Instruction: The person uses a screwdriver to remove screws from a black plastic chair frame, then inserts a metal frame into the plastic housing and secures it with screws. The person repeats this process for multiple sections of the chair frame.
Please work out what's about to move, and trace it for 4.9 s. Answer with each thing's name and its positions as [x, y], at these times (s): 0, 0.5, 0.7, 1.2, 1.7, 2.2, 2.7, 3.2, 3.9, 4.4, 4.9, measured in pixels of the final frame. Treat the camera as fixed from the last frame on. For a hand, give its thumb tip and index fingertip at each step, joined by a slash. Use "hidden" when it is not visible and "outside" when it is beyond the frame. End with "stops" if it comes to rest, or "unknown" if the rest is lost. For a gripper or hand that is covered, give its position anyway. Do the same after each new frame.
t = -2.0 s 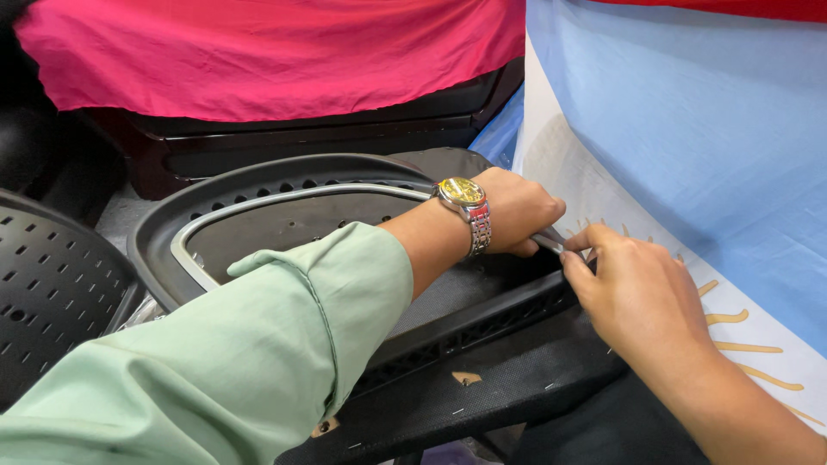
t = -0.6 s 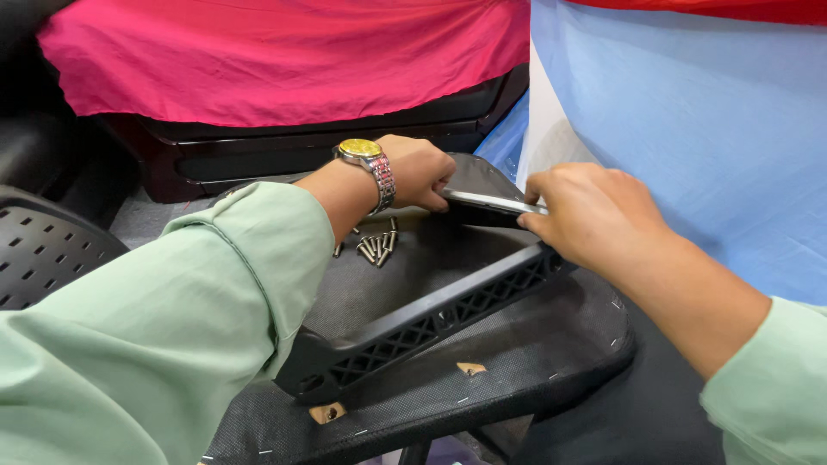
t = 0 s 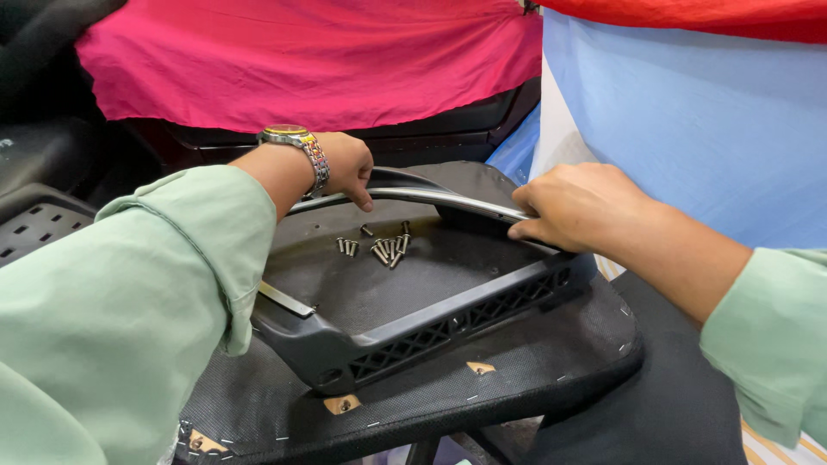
black plastic armrest frame: [446, 318] [438, 309] [438, 305] [425, 326] [415, 329] [409, 330] [416, 294] [418, 292] [423, 293] [429, 296] [434, 301]
curved silver trim strip: [401, 192] [363, 206] [355, 207] [321, 208] [313, 197] [307, 187] [311, 163] [321, 223] [353, 201] [365, 208] [358, 196]
black-handled screwdriver: hidden hidden hidden hidden hidden hidden hidden hidden [444, 195] [498, 131] [541, 196]
left hand: [371, 213]/[354, 189] [303, 232]/[301, 219] [259, 249]/[239, 236] [261, 237]/[238, 231] [273, 255]/[260, 247] [273, 295]/[268, 266] [204, 217]/[199, 264] [258, 270]/[236, 286] [257, 273]/[233, 290] [258, 263]/[204, 290] [218, 244]/[219, 306]
right hand: [519, 237]/[533, 217] [401, 212]/[410, 204] [380, 211]/[392, 203] [345, 200]/[348, 198] [343, 193]/[350, 189] [341, 186]/[347, 185] [340, 164]/[337, 159] [334, 211]/[322, 185] [422, 176]/[422, 150] [485, 163]/[490, 129] [509, 209]/[526, 206]

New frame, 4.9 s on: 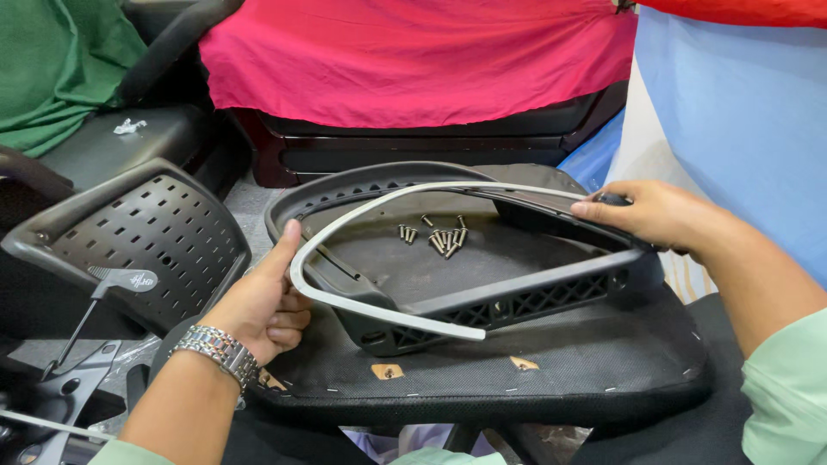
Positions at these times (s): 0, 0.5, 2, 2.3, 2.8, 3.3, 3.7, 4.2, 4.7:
black plastic armrest frame: [488, 301] [479, 360] [484, 375] [486, 378] [490, 382] [481, 334] [476, 288] [480, 304] [458, 328]
curved silver trim strip: [426, 187] [422, 205] [492, 103] [495, 169] [486, 183] stops
black-handled screwdriver: [616, 203] [634, 257] [646, 209] [592, 213] [615, 256] [551, 217] [558, 157] [556, 175] [515, 203]
left hand: [290, 223]/[287, 281] [273, 262]/[269, 302] [260, 267]/[231, 309] [257, 278]/[232, 318] [257, 279]/[234, 327] [171, 182]/[214, 242] [234, 269]/[224, 262] [211, 182]/[239, 246] [242, 236]/[222, 289]
right hand: [579, 214]/[597, 212] [595, 271]/[604, 255] [577, 185]/[592, 187] [565, 228]/[575, 225] [532, 253]/[532, 230] [535, 248]/[508, 196] [538, 188]/[538, 122] [530, 200]/[535, 149] [506, 234]/[496, 193]

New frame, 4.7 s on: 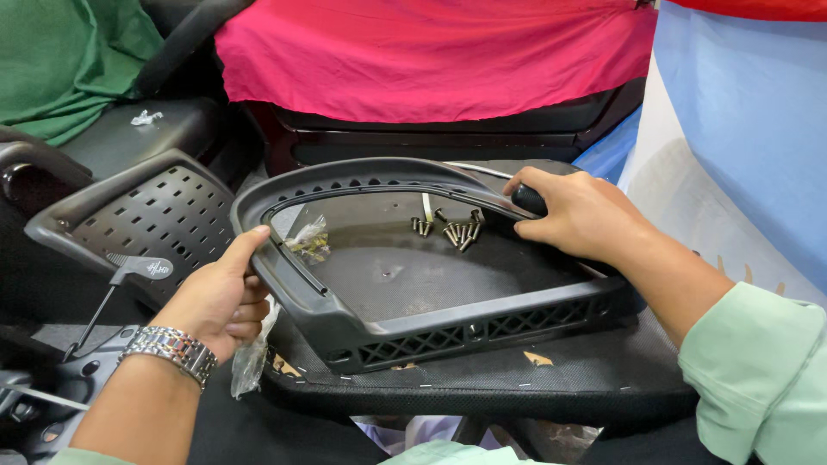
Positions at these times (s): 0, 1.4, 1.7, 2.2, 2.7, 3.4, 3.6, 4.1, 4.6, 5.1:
black plastic armrest frame: [472, 323] [474, 313] [474, 313] [474, 313] [474, 313] [474, 313] [468, 309] [476, 327] [498, 373] [497, 374]
curved silver trim strip: [491, 171] [491, 171] [491, 171] [502, 181] [586, 57] [395, 196] [392, 198] [396, 200] [419, 203] [424, 197]
black-handled screwdriver: [531, 200] [631, 157] [620, 204] [598, 210] [677, 110] [513, 180] [515, 184] [542, 203] [602, 232] [608, 254]
left hand: [261, 228]/[240, 279] [232, 282]/[232, 282] [257, 260]/[263, 301] [278, 254]/[277, 330] [220, 244]/[236, 296] [274, 251]/[260, 303] [285, 254]/[268, 297] [290, 251]/[254, 281] [310, 257]/[274, 279] [310, 252]/[276, 283]
right hand: [522, 231]/[512, 190] [600, 178]/[580, 166] [594, 222]/[599, 201] [586, 226]/[589, 212] [627, 95]/[634, 87] [499, 208]/[497, 193] [499, 219]/[497, 199] [516, 229]/[510, 206] [553, 252]/[558, 229] [572, 264]/[551, 230]

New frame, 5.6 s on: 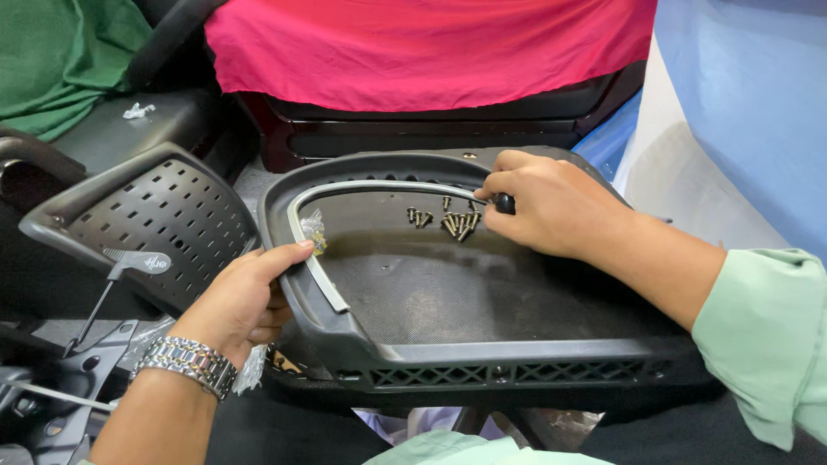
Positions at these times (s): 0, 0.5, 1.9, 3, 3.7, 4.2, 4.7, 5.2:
curved silver trim strip: [413, 186] [393, 176] [389, 191] [429, 192] [451, 203] [478, 205] [500, 211] [509, 211]
black-handled screwdriver: [505, 203] [532, 172] [518, 179] [485, 193] [478, 202] [624, 213] [593, 225] [548, 222]
left hand: [306, 244]/[290, 270] [293, 250]/[283, 270] [306, 200]/[277, 234] [399, 193]/[411, 190] [438, 205]/[435, 196] [459, 214]/[442, 203] [495, 217]/[494, 206] [491, 216]/[489, 208]
right hand: [491, 215]/[481, 194] [440, 198]/[431, 178] [411, 201]/[411, 187] [473, 206]/[466, 192] [475, 217]/[468, 196] [600, 255]/[601, 238] [568, 246]/[552, 215] [547, 244]/[509, 198]

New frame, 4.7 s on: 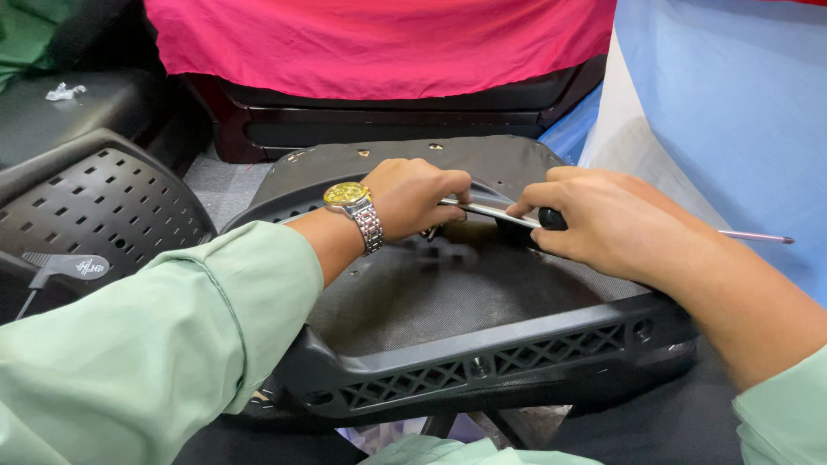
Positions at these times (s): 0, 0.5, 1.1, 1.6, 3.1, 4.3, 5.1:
black plastic armrest frame: [478, 357] [474, 349] [477, 356] [471, 369] [451, 354] [455, 355] [448, 350]
curved silver trim strip: [465, 205] [474, 206] [484, 210] [509, 226] [383, 204] stops
black-handled screwdriver: [556, 220] [513, 218] [736, 254] [749, 292] hidden hidden [570, 182]
left hand: [460, 212]/[459, 200] [457, 210]/[454, 202] [488, 245]/[543, 215] [487, 229]/[532, 210] [285, 282]/[257, 257] [291, 315]/[282, 296] [274, 321]/[256, 314]
right hand: [532, 242]/[517, 210] [511, 239]/[474, 193] [707, 281]/[642, 262] [706, 319]/[642, 288] [292, 308]/[311, 327] [540, 221]/[566, 236] [522, 208]/[530, 186]

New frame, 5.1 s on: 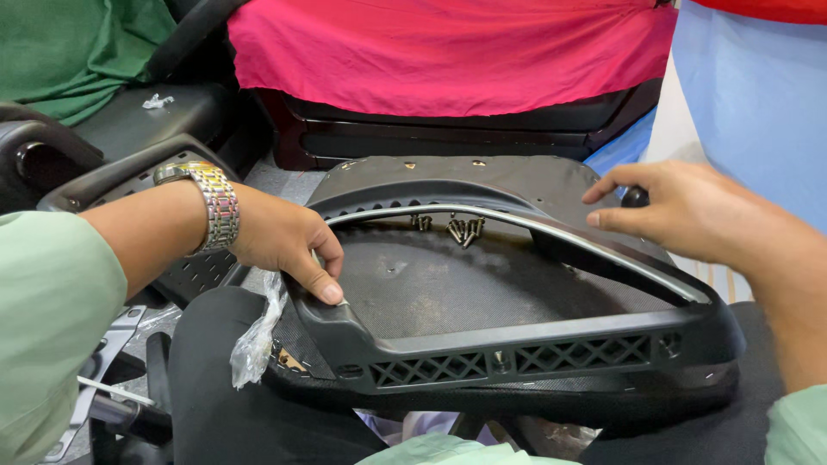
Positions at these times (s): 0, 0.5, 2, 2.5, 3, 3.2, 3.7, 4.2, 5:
black plastic armrest frame: [498, 353] [501, 344] [496, 348] [500, 350] [510, 340] [512, 338] [515, 342] [515, 351] [517, 336]
curved silver trim strip: [446, 208] [423, 205] [440, 206] [439, 203] [380, 209] [464, 200] [463, 200] [464, 201] [392, 204]
black-handled screwdriver: [634, 198] [459, 282] [429, 307] [441, 312] [489, 242] [576, 125] hidden hidden [502, 256]
left hand: [341, 305]/[323, 299] [335, 281]/[335, 286] [319, 259]/[319, 256] [336, 263]/[333, 261] [364, 203]/[362, 203] [425, 196]/[434, 176] [441, 208]/[452, 196] [451, 205]/[441, 196] [354, 276]/[357, 264]
right hand: [582, 220]/[591, 200] [347, 301]/[368, 306] [331, 296]/[354, 310] [322, 283]/[347, 310] [375, 196]/[373, 193] [473, 80]/[462, 75] [489, 208]/[471, 196] [485, 210]/[483, 194] [391, 279]/[390, 284]

